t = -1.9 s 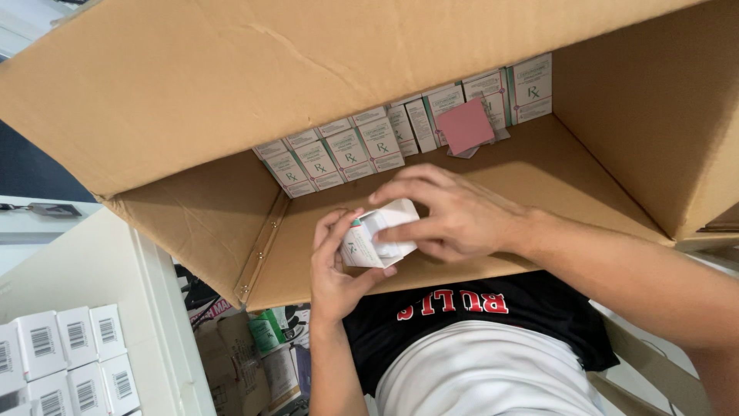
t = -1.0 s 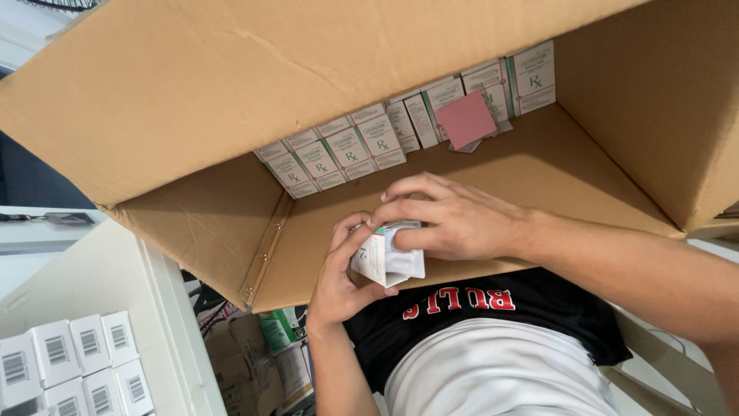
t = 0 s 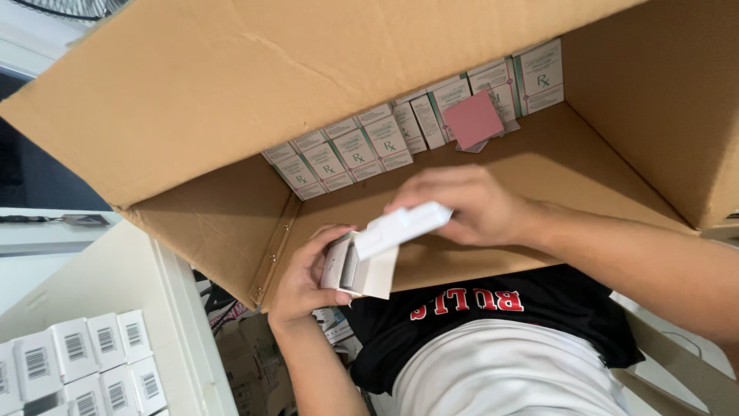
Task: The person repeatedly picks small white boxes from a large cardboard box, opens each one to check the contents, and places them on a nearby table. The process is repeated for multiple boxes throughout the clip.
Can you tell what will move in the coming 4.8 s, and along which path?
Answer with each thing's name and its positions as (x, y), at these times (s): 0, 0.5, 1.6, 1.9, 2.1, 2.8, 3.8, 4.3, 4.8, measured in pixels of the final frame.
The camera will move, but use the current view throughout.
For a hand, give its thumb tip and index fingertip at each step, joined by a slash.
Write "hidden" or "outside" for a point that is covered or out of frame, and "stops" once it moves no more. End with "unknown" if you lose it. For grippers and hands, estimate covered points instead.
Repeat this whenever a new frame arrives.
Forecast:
white Rx medicine box: (356, 268) (364, 237) (365, 237) (364, 238) (364, 238) (369, 238) (376, 240) (376, 220) (402, 226)
white plastic tray with vials: (402, 229) (418, 171) (393, 248) (387, 251) (385, 251) (378, 248) (382, 254) (375, 227) (392, 196)
left hand: (350, 302)/(350, 229) (384, 264)/(332, 222) (397, 231)/(348, 241) (396, 230)/(347, 241) (398, 231)/(349, 241) (405, 237)/(351, 238) (405, 242)/(359, 239) (412, 244)/(349, 220) (399, 236)/(361, 209)
right hand: (415, 222)/(394, 205) (428, 168)/(417, 148) (406, 257)/(389, 226) (399, 274)/(389, 229) (397, 278)/(387, 230) (400, 277)/(380, 238) (400, 274)/(386, 248) (392, 242)/(374, 216) (401, 211)/(396, 189)

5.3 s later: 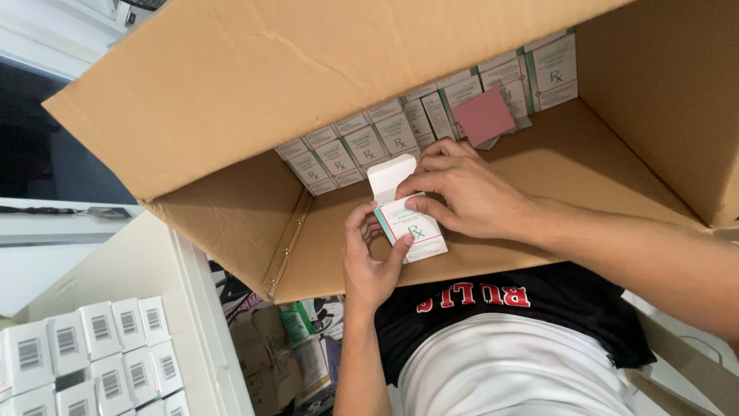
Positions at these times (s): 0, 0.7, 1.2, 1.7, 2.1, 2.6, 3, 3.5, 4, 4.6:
left hand: (409, 235)/(373, 201) (421, 225)/(391, 199) (415, 228)/(377, 202) (413, 226)/(385, 199) (409, 219)/(369, 191) (410, 217)/(377, 194) (406, 218)/(386, 201) (409, 223)/(377, 192) (408, 225)/(391, 204) (409, 226)/(399, 206)
right hand: (414, 210)/(403, 198) (423, 216)/(404, 195) (424, 213)/(436, 156) (423, 213)/(413, 196) (424, 202)/(409, 186) (426, 195)/(433, 167) (428, 197)/(429, 164) (430, 187)/(424, 179) (434, 189)/(429, 182) (436, 189)/(431, 182)

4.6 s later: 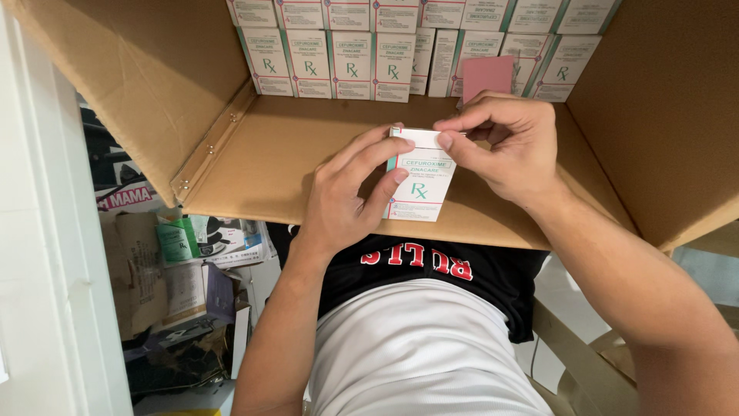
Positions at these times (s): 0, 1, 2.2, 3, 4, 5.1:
white Rx medicine box: (418, 177) (412, 178) outside outside outside hidden
left hand: (405, 171)/(405, 143) (395, 165)/(391, 134) outside outside outside (395, 95)/(393, 44)
right hand: (445, 138)/(443, 128) (431, 150)/(427, 130) (399, 174)/(382, 106) (395, 174)/(383, 111) (395, 178)/(379, 136) (399, 168)/(392, 153)

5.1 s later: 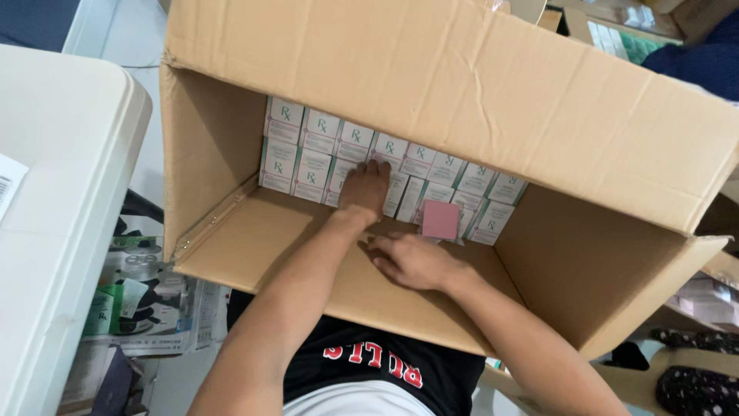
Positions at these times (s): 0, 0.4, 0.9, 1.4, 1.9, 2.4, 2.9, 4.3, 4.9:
white Rx medicine box: (369, 188) (413, 196) (432, 223) (409, 252) (392, 256) (390, 257) (387, 268) (412, 242) (410, 240)
left hand: (374, 204)/(380, 169) (401, 195)/(392, 178) (405, 228)/(435, 207) (403, 241)/(419, 218) (414, 230)/(429, 239) (420, 235)/(421, 251) (404, 244)/(414, 251) (407, 255)/(426, 238) (411, 250)/(422, 238)
right hand: (378, 262)/(372, 249) (434, 221)/(448, 178) (459, 236)/(484, 189) (411, 263)/(434, 207) (436, 254)/(420, 223) (440, 252)/(423, 226) (453, 246)/(429, 221) (448, 226)/(445, 209) (429, 234)/(433, 220)

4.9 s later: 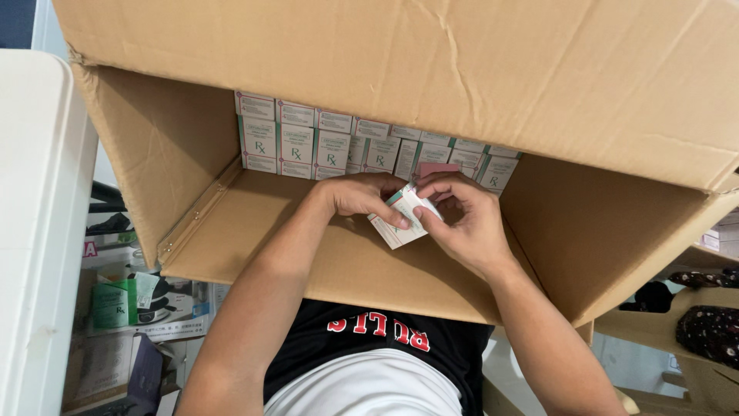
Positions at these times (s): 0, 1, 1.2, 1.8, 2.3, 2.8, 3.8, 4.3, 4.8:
white Rx medicine box: (404, 216) (415, 180) (429, 173) (400, 231) (390, 239) (371, 230) outside outside outside
white Rx medicine box: (372, 128) (372, 128) (372, 128) (372, 128) (372, 128) (372, 128) (372, 128) (372, 128) (352, 110)
left hand: (404, 228)/(417, 213) (426, 197)/(423, 154) (444, 202)/(426, 138) (406, 254)/(393, 194) (403, 260)/(378, 204) (404, 257)/(356, 197) unknown
right hand: (420, 210)/(422, 195) (437, 191)/(439, 165) (447, 183)/(450, 161) (412, 260)/(417, 202) (395, 274)/(394, 227) (397, 248)/(388, 220) (389, 272)/(372, 215) (387, 269)/(368, 221) (385, 264)/(371, 230)

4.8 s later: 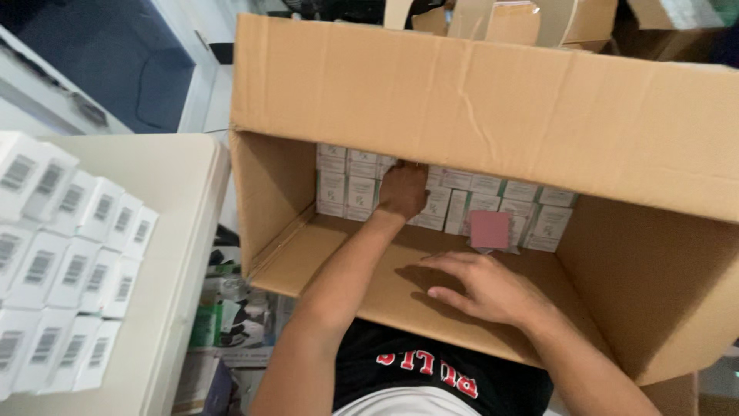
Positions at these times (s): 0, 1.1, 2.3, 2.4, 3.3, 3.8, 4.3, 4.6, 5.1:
white Rx medicine box: (408, 165) (445, 254) (437, 260) (437, 260) (424, 251) (436, 260) (434, 258) (433, 258) (434, 264)
left hand: (424, 194)/(417, 169) (454, 284)/(414, 214) (427, 282)/(424, 235) (428, 282)/(426, 236) (420, 279)/(413, 232) (433, 283)/(424, 238) (434, 281)/(418, 236) stops
right hand: (432, 293)/(420, 263) (448, 279)/(466, 247) (455, 268)/(444, 231) (457, 270)/(445, 231) (475, 255)/(454, 251) (447, 267)/(453, 268) (453, 253)/(456, 256) (454, 257)/(454, 253) (452, 257)/(453, 242)

